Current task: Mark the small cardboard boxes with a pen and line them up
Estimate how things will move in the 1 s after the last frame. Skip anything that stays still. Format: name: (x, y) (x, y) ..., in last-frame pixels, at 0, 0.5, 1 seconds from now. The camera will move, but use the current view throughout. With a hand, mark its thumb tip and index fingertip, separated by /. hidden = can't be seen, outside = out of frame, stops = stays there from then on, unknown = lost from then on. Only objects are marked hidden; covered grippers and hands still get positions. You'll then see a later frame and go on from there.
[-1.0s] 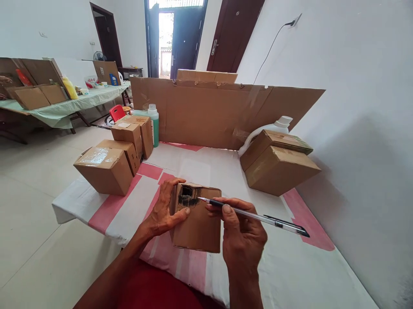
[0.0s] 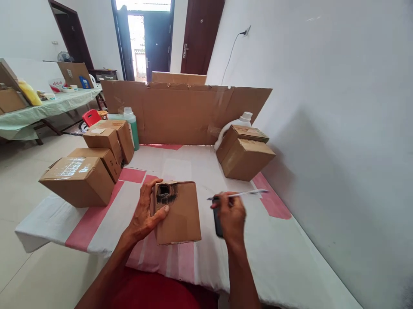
black smartphone: (219, 221) (222, 212) (221, 215)
right hand: (218, 194)/(216, 201) (212, 217)/(218, 219) (216, 217)/(219, 218)

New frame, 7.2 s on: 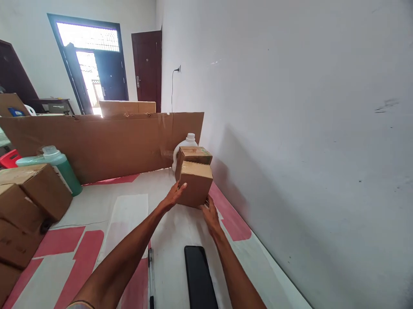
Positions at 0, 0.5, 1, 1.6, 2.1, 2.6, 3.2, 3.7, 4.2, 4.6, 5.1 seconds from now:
plain small cardboard box with scribbled corner: (194, 185) (104, 227) (77, 253) (51, 308) (73, 250) outside outside outside outside outside outside
pen with black grip: (151, 276) (151, 276) (151, 276) (151, 276) (151, 276) (151, 276) (151, 276) (151, 276) (139, 281) outside outside
left hand: (185, 183)/(182, 179) (84, 218)/(99, 215) (47, 271)/(71, 261) outside/(31, 267) unknown
right hand: (201, 204)/(202, 193) (108, 291)/(95, 262) (92, 284)/(84, 258) (82, 249)/(91, 243) (78, 262)/(99, 220) outside/(90, 276) unknown

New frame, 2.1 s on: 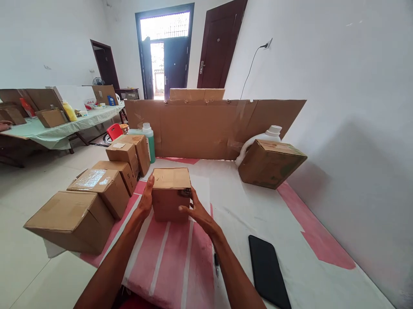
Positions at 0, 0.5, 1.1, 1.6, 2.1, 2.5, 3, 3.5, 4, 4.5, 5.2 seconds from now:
plain small cardboard box with scribbled corner: (172, 194) (178, 246) (178, 297) (181, 306) (176, 302) (177, 302) (177, 300) (176, 295) (175, 297) (173, 306) outside
pen with black grip: (216, 260) (216, 260) (216, 260) (216, 260) (220, 236) (236, 261) (259, 254) (228, 250) (225, 255) stops
black smartphone: (268, 271) (268, 271) (268, 271) (268, 271) (268, 271) (268, 271) (268, 271) (268, 271) (258, 260) (232, 286) (188, 292)
right hand: (180, 201)/(184, 182) (188, 235)/(187, 214) unknown

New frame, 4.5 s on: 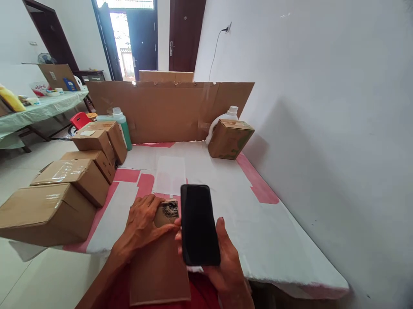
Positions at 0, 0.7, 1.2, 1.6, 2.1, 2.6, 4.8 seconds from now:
plain small cardboard box with scribbled corner: (159, 256) (144, 272) (152, 261) (160, 247) (165, 232) (165, 225) (117, 165)
cardboard box with green print: (230, 139) (230, 139) (230, 139) (230, 139) (230, 139) (230, 139) (237, 134)
black smartphone: (199, 225) (168, 236) (182, 228) (225, 213) (230, 221) stops
left hand: (170, 219)/(166, 206) (154, 210)/(159, 222) (164, 215)/(164, 207) (174, 214)/(167, 197) (156, 198)/(151, 181) (121, 246)/(138, 224) (221, 138)/(216, 135)
right hand: (215, 214)/(186, 215) (181, 217)/(151, 226) (196, 213)/(169, 217) (232, 202)/(229, 216) (236, 217)/(234, 219) unknown

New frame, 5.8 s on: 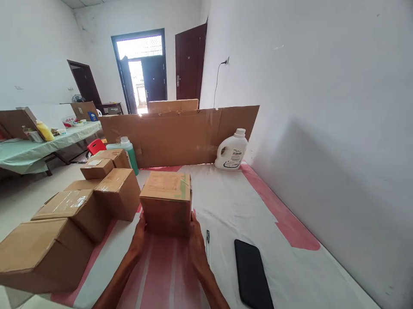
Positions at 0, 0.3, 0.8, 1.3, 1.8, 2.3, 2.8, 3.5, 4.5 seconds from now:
cardboard box with green print: (167, 203) (172, 225) (174, 201) (145, 223) (161, 196) (188, 257) outside (138, 287) (144, 303)
pen with black grip: (208, 242) (208, 242) (208, 242) (208, 242) (208, 242) (208, 242) (208, 242) (284, 263) (210, 230)
left hand: (143, 214)/(154, 207) (168, 279)/(165, 244) (164, 233)/(159, 207) (146, 214)/(140, 192) (145, 185)/(149, 176) (179, 233)/(177, 203) (140, 238)/(136, 212) (161, 255)/(144, 219) (157, 260)/(139, 222)
right hand: (192, 222)/(190, 210) (205, 217)/(188, 220) (198, 215)/(193, 210) unknown

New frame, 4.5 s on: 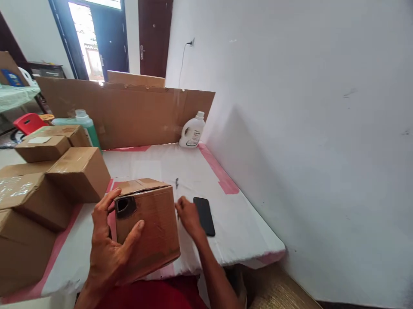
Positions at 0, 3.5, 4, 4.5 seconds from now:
cardboard box with green print: (146, 230) (135, 187) (144, 185) (139, 201)
pen with black grip: (177, 193) (178, 209) stops
black smartphone: (205, 215) (209, 216) (205, 206) (206, 211)
left hand: (141, 218)/(118, 192) (121, 162)/(119, 155) (119, 169)/(129, 170) (109, 193)/(116, 194)
right hand: (177, 200)/(180, 206) (210, 204)/(210, 211) (196, 206)/(202, 201) (169, 186)/(165, 182)

